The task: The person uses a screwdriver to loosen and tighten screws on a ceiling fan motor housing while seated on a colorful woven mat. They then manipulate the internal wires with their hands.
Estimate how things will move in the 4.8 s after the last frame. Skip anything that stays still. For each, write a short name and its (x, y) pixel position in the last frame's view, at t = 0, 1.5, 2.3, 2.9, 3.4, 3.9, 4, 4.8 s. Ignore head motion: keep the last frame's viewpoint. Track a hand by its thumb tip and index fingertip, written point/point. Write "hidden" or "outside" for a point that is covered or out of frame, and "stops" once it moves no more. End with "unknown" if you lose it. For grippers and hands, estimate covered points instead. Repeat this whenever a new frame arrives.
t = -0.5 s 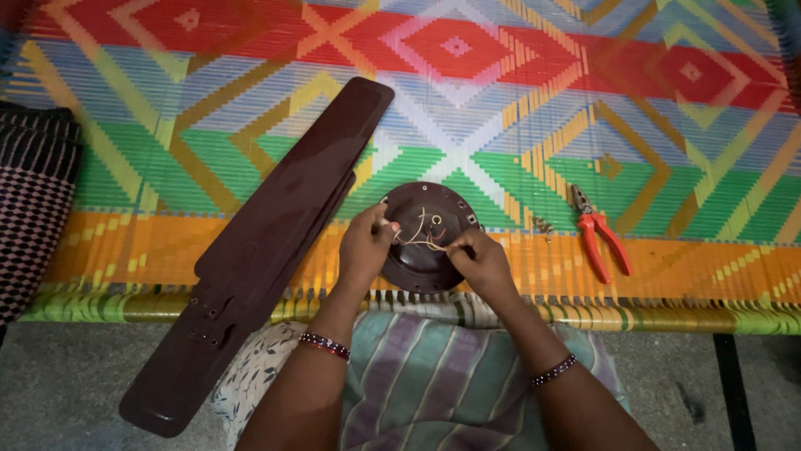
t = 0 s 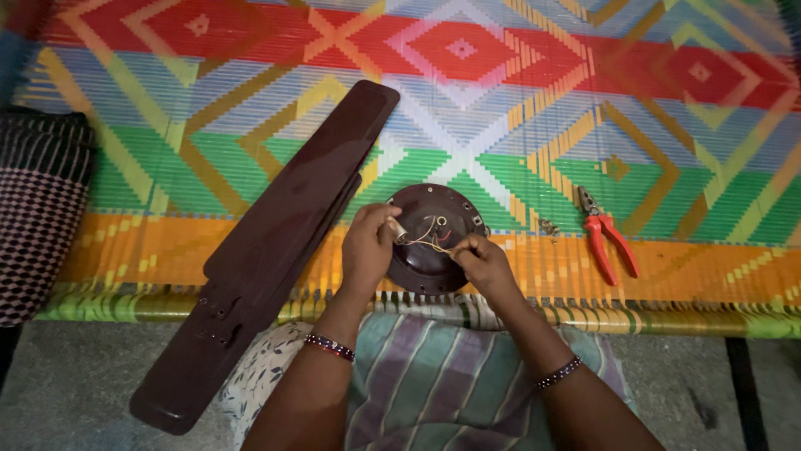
small white cylindrical capacitor: (394, 228) (400, 225) (389, 243) hidden hidden hidden hidden hidden
thin yellowish fan wires: (425, 242) (426, 247) (437, 256) stops
left hand: (389, 225)/(396, 211) (391, 254)/(400, 250) (420, 274)/(423, 269) (418, 279)/(425, 274) (417, 273)/(424, 271) (432, 279)/(427, 277) (432, 268)/(427, 265) (442, 257)/(439, 254)

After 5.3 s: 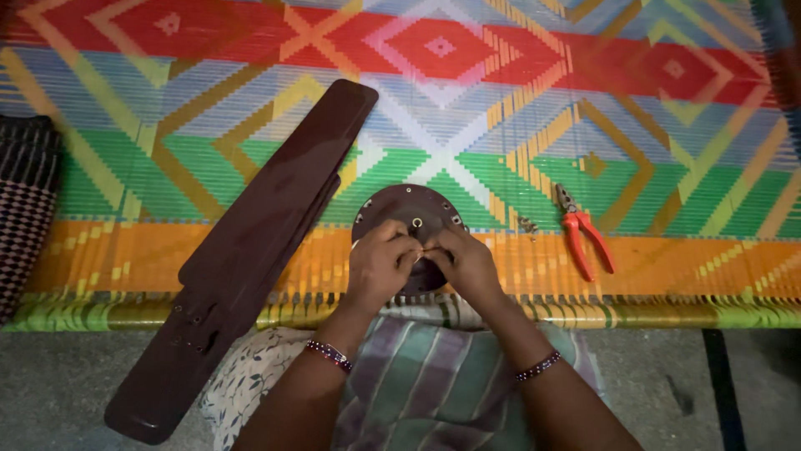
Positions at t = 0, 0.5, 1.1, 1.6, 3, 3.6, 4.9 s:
right hand: (428, 252)/(432, 245) (433, 252)/(439, 250) (447, 251)/(446, 250) (435, 254)/(439, 253) (437, 255)/(440, 253) (443, 253)/(442, 250) (464, 242)/(462, 236)

